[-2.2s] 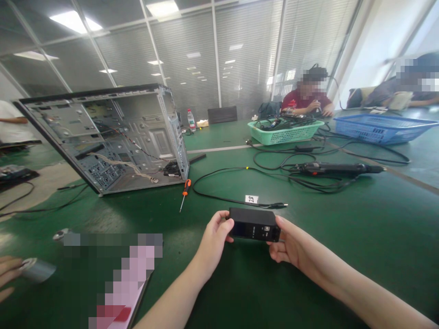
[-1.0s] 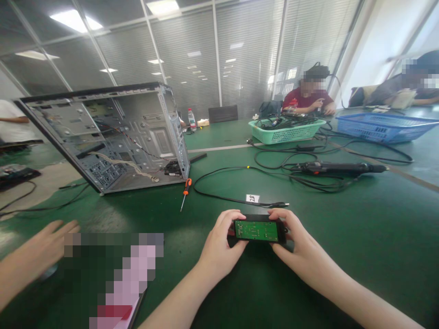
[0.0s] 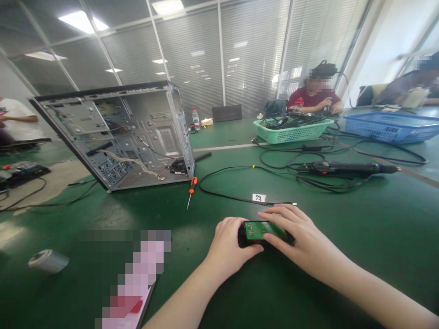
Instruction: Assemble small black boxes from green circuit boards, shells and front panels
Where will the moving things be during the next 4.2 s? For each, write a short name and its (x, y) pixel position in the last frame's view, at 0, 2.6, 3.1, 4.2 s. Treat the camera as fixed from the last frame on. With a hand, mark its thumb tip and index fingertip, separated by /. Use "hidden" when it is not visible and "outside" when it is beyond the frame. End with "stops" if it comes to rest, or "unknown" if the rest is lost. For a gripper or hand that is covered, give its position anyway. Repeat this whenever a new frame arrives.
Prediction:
black box shell: (261, 236) (270, 230) (268, 224) (269, 226)
left hand: (261, 249)/(251, 225) (251, 237)/(255, 217) (251, 235)/(251, 214) (245, 211)/(246, 236)
right hand: (266, 232)/(258, 216) (332, 247)/(330, 210) (285, 231)/(280, 207) (287, 222)/(290, 246)

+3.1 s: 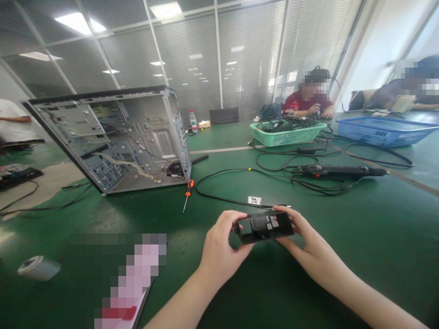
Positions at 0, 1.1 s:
left hand: (246, 239)/(247, 217) (240, 215)/(241, 239)
right hand: (280, 234)/(275, 210) (282, 225)/(284, 248)

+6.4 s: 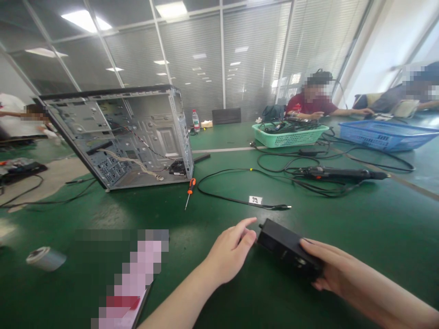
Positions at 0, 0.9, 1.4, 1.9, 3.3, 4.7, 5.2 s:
black box shell: (288, 248) (258, 225) (262, 226) (260, 231) (264, 231) (259, 229) (259, 228)
left hand: (253, 231)/(257, 222) (246, 237)/(243, 216) (246, 236)/(244, 220) (244, 226)/(237, 224) (241, 218)/(241, 230) (246, 241)/(246, 222) (249, 239)/(245, 218)
right hand: (292, 236)/(281, 241) (272, 228)/(270, 212) (277, 220)/(273, 216) (276, 224)/(268, 216) (274, 217)/(274, 230) (280, 235)/(268, 211) (276, 235)/(270, 217)

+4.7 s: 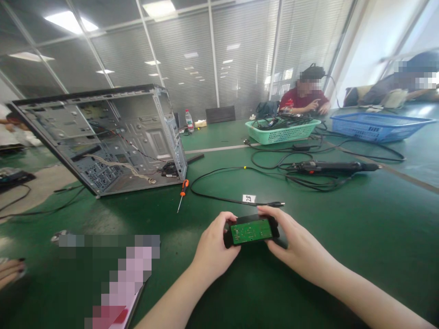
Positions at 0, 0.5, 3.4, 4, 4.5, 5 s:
black box shell: (251, 229) (251, 229) (254, 229) (245, 226) (250, 223) (245, 218)
left hand: (238, 243)/(238, 223) (242, 240)/(237, 219) (247, 243)/(239, 221) (221, 209)/(235, 227) stops
right hand: (272, 235)/(259, 210) (269, 235)/(262, 217) (339, 233)/(335, 209) (258, 225)/(258, 220) (268, 211)/(263, 234) (267, 217)/(257, 226)

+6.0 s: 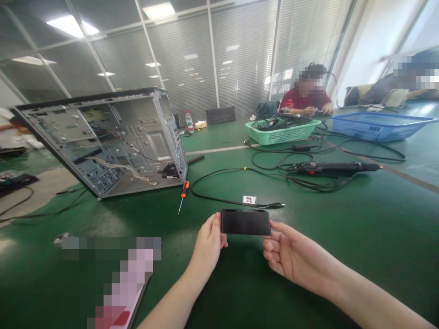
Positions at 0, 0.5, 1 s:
left hand: (221, 210)/(227, 226) (219, 213)/(226, 236) (227, 212)/(232, 218)
right hand: (264, 226)/(265, 236) (264, 230)/(269, 248) (261, 225)/(258, 241)

